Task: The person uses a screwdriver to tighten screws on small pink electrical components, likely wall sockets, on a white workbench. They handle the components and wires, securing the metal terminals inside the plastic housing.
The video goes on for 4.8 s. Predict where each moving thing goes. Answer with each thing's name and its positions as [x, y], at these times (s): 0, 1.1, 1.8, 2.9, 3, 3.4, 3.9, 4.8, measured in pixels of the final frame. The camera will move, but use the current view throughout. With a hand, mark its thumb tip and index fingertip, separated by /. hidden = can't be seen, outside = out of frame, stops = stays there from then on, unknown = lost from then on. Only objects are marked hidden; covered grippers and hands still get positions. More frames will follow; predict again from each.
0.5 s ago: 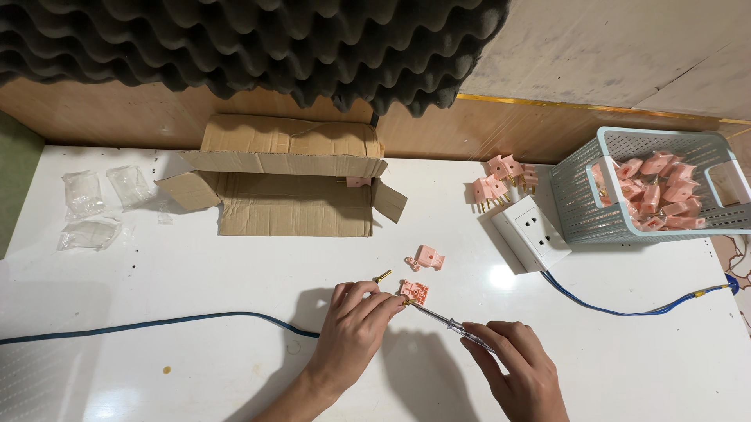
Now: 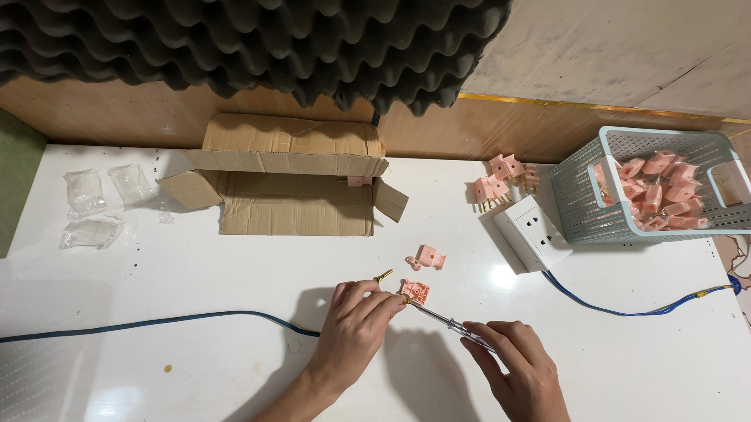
clear-handled screwdriver: [453, 325] [460, 315] [459, 317] [408, 309] [392, 311] [387, 314] [412, 305] [408, 312]
dark blue cable: [199, 315] [201, 316] [201, 316] [191, 317] [178, 317] [169, 323] [182, 322] [183, 321]
brass plug pin: [407, 300] [414, 309] [411, 308] [384, 312] [384, 312] [384, 312] [397, 295] [406, 302]
brass plug pin: [384, 275] [386, 280] [387, 281] [377, 269] [364, 261] [359, 258] [373, 266] [379, 272]
left hand: [397, 302]/[402, 302] [389, 305]/[403, 308] [387, 304]/[402, 309] [378, 281]/[378, 273] [368, 274]/[368, 265] [357, 273]/[359, 265] [386, 301]/[388, 288] [388, 313]/[398, 297]
right hand: [470, 340]/[469, 325] [474, 325]/[475, 308] [475, 328]/[477, 317] [402, 326]/[411, 322] [376, 325]/[397, 316] [399, 330]/[396, 313] [425, 310]/[419, 297] [440, 320]/[430, 304]

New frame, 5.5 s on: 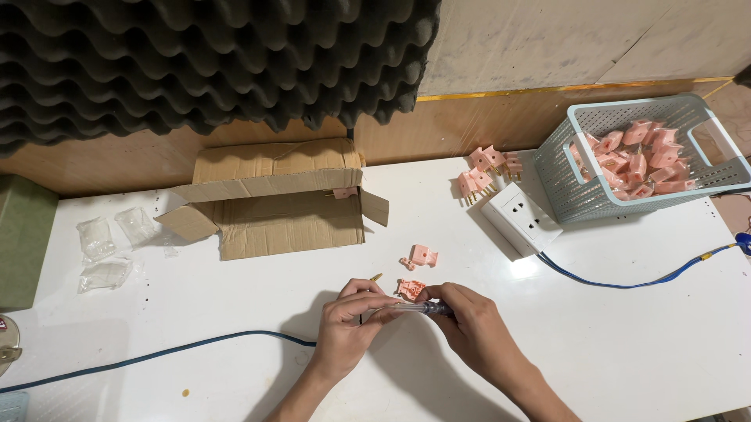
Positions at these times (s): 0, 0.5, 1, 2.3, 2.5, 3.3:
clear-handled screwdriver: [417, 307] [418, 314] [417, 330] [413, 342] [419, 338] [446, 322]

